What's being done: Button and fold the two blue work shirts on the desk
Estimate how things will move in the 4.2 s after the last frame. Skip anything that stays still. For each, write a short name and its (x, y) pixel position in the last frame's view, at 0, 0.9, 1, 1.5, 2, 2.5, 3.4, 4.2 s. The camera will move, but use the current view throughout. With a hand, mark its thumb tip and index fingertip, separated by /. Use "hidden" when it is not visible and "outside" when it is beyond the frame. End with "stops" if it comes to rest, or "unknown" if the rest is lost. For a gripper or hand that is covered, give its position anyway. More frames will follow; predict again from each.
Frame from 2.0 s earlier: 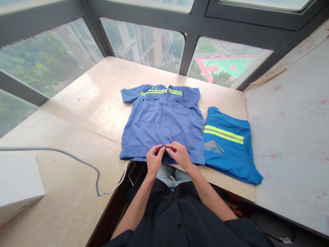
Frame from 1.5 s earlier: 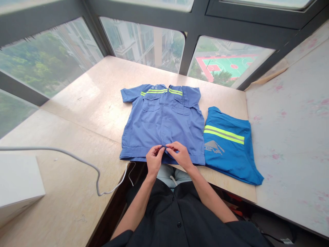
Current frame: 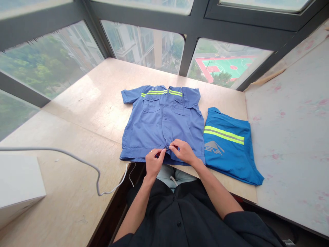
left hand: (165, 150)/(165, 152) (162, 156)/(161, 163) (157, 154)/(156, 157) (148, 159)/(154, 154) (148, 160)/(149, 152) (136, 158)/(140, 154) (160, 143)/(163, 142) (164, 139)/(164, 141)
right hand: (170, 146)/(170, 150) (176, 148)/(174, 143) (180, 151)/(177, 141) (189, 154)/(182, 153) (201, 160)/(191, 153) (213, 163)/(201, 151) (168, 143)/(158, 140) (169, 139)/(165, 141)

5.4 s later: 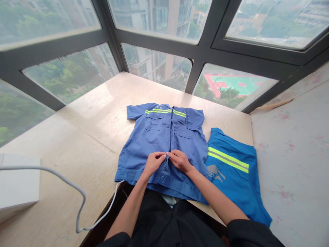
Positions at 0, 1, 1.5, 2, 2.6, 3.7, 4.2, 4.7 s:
right hand: (170, 158)/(164, 154) (168, 155)/(165, 156) (168, 154)/(166, 150) (169, 158)/(168, 160) stops

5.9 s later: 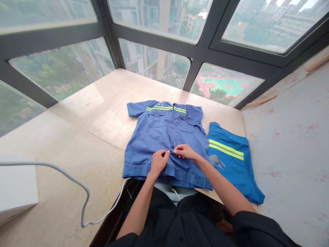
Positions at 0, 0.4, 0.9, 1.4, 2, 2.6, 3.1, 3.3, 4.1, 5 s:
left hand: (168, 152)/(169, 157) (168, 156)/(166, 163) (134, 160)/(127, 157) (118, 159)/(115, 156) (135, 161)/(131, 157) (152, 175)/(157, 173) (162, 178)/(161, 181) (167, 153)/(169, 152) (169, 139)/(171, 139) (170, 137)/(172, 137)
right hand: (173, 152)/(175, 154) (174, 150)/(174, 152) (206, 153)/(207, 152) (209, 152)/(206, 148) (210, 163)/(211, 153) (218, 171)/(219, 156) (186, 146)/(180, 139) (177, 139)/(168, 133) (175, 139)/(172, 140) (175, 138)/(170, 138)

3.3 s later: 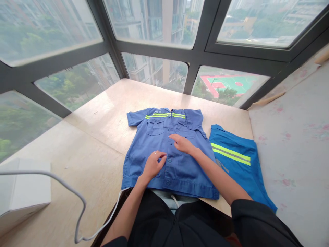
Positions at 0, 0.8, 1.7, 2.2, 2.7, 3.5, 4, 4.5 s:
left hand: (165, 158)/(167, 157) (169, 144)/(170, 144) (169, 142)/(171, 141) (172, 143)/(171, 141) (168, 145)/(171, 142) (168, 145)/(171, 143) (168, 145)/(170, 142) (170, 142)/(170, 142)
right hand: (176, 143)/(167, 138) (175, 144)/(171, 145) (174, 142)/(170, 142) (174, 142)/(169, 143) (173, 142)/(169, 142) (172, 141)/(170, 142) (174, 141)/(173, 142) (170, 142)/(172, 145)

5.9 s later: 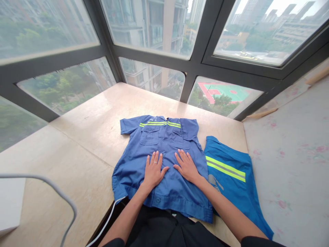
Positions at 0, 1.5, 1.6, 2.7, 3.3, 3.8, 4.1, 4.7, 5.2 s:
left hand: (167, 167)/(162, 154) (118, 189)/(109, 182) (112, 194)/(107, 187) (156, 139)/(153, 132) (158, 137)/(159, 133) (162, 138)/(165, 138) (164, 138)/(166, 138) (167, 137)/(169, 136) (168, 136)/(169, 136)

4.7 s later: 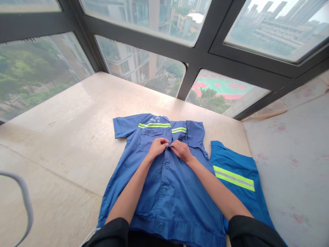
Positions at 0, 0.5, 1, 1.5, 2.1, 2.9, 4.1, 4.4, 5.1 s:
right hand: (171, 147)/(170, 148) (172, 147)/(169, 148) (172, 145)/(170, 143) (173, 144)/(169, 144) (173, 144)/(169, 144) (172, 144)/(169, 142) stops

